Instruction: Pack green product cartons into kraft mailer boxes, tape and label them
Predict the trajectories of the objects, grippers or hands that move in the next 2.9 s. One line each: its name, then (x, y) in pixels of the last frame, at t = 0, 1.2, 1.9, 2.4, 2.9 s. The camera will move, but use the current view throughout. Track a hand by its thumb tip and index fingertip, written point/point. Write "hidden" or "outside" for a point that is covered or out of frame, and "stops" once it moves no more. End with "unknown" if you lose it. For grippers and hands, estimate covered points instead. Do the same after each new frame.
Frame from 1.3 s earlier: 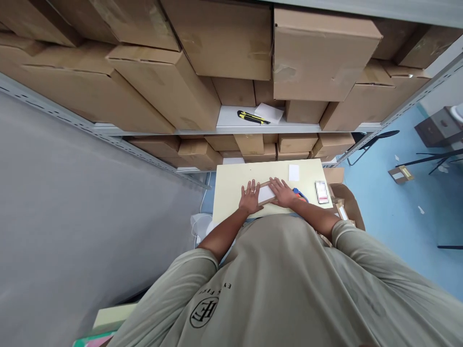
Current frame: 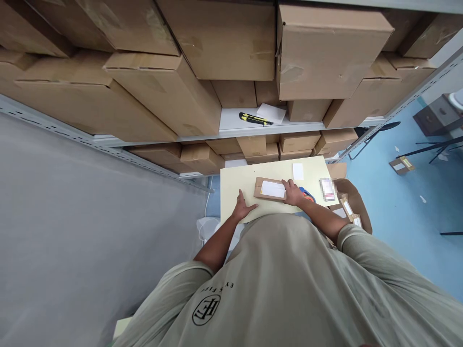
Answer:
labelled kraft mailer box: (271, 190) (290, 177) (387, 207) (353, 217) (353, 217)
right hand: (284, 201)/(281, 180) (298, 197)/(315, 177) (388, 221)/(410, 214) (382, 226)/(401, 218) (366, 229)/(378, 220)

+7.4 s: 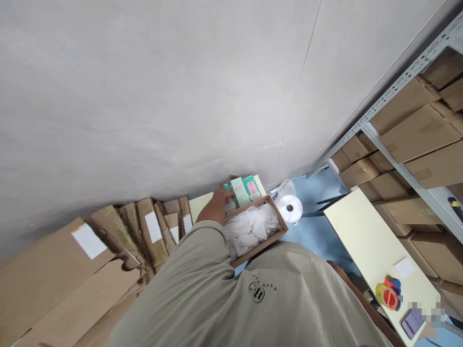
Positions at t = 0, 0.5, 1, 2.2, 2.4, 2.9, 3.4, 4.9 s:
green product carton: (229, 199) (237, 191) (249, 179) outside outside (457, 280) (447, 275) outside

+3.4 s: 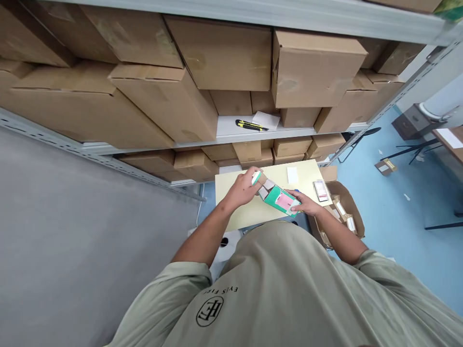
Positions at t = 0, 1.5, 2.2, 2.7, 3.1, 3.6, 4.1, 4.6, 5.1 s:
green product carton: (279, 198) (307, 191) (292, 188) (283, 196) (286, 196) (291, 195) stops
pale blue thermos bottle: hidden hidden (274, 181) (235, 172) (251, 170) (273, 168) (293, 163) (290, 163) (289, 162)
left hand: (263, 183)/(264, 174) (302, 187)/(307, 184) (279, 192)/(280, 179) (213, 173)/(209, 173) unknown
right hand: (290, 210)/(282, 192) (308, 204)/(303, 185) (300, 201)/(295, 185) (286, 200)/(286, 200) unknown

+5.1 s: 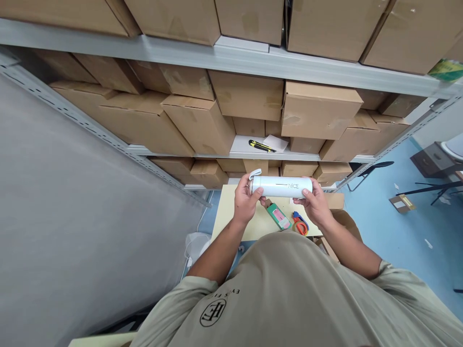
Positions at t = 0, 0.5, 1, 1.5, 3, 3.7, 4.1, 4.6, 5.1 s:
pale blue thermos bottle: (281, 187) (282, 185) (290, 193) (289, 188) (283, 179) (284, 177) (282, 177) (285, 186) (289, 189)
left hand: (263, 187)/(257, 173) (267, 185)/(259, 171) (296, 202)/(282, 185) (297, 195)/(283, 179) (278, 160)/(290, 173) (277, 158)/(288, 168) (284, 165)/(279, 166) (293, 180)/(287, 171) (304, 200)/(290, 178)
right hand: (300, 189)/(302, 180) (302, 184)/(302, 183) (286, 191)/(285, 204) (286, 189)/(284, 203) (290, 179)/(273, 195) (293, 177)/(273, 192) (287, 193)/(284, 189) (293, 188)/(280, 204) (288, 189)/(278, 204)

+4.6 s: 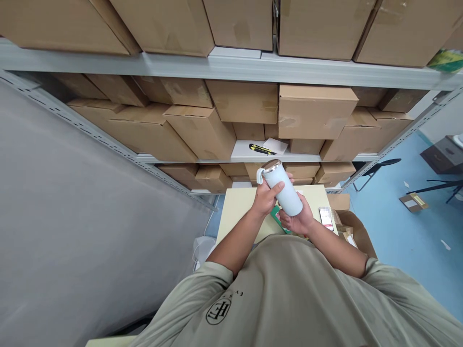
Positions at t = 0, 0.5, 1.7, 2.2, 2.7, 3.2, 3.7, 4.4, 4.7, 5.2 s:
green product carton: (279, 219) (279, 219) (284, 219) (283, 220) (277, 205) (278, 206) (278, 209) stops
pale blue thermos bottle: (282, 188) (287, 191) (309, 208) (310, 211) (305, 207) (295, 200) (290, 201) (281, 202) (281, 206) (278, 210)
left hand: (288, 182)/(284, 173) (301, 202)/(287, 179) (282, 212)/(277, 210) (280, 214)/(276, 209) (274, 202)/(273, 206) (277, 211)/(280, 211) (282, 214)/(277, 211) (282, 216)/(276, 204) stops
right hand: (292, 189)/(279, 207) (287, 191)/(277, 206) (303, 214)/(307, 209) (303, 218)/(306, 210) (299, 215)/(302, 207) (286, 206)/(293, 199) (283, 204)/(287, 200) (277, 207)/(280, 198) (276, 212)/(279, 202) (279, 210)/(279, 206)

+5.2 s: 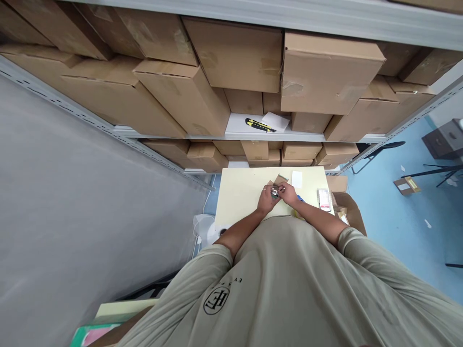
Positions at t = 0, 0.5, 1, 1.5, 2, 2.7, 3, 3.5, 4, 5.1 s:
left hand: (280, 197)/(275, 187) (279, 198)/(277, 197) (279, 199)/(277, 198) (278, 199)/(277, 198) (279, 196)/(277, 199) (276, 198)/(280, 192) (276, 198)/(279, 196) (277, 184)/(280, 182) (275, 198)/(279, 194) (275, 201)/(278, 198)
right hand: (277, 192)/(277, 188) (281, 193)/(279, 192) (284, 193)/(279, 191) (282, 196)/(278, 199) (282, 199)/(279, 199) (286, 195)/(285, 186) (283, 198)/(279, 193) (282, 195)/(278, 193) (283, 197)/(280, 192) (285, 205)/(276, 196)

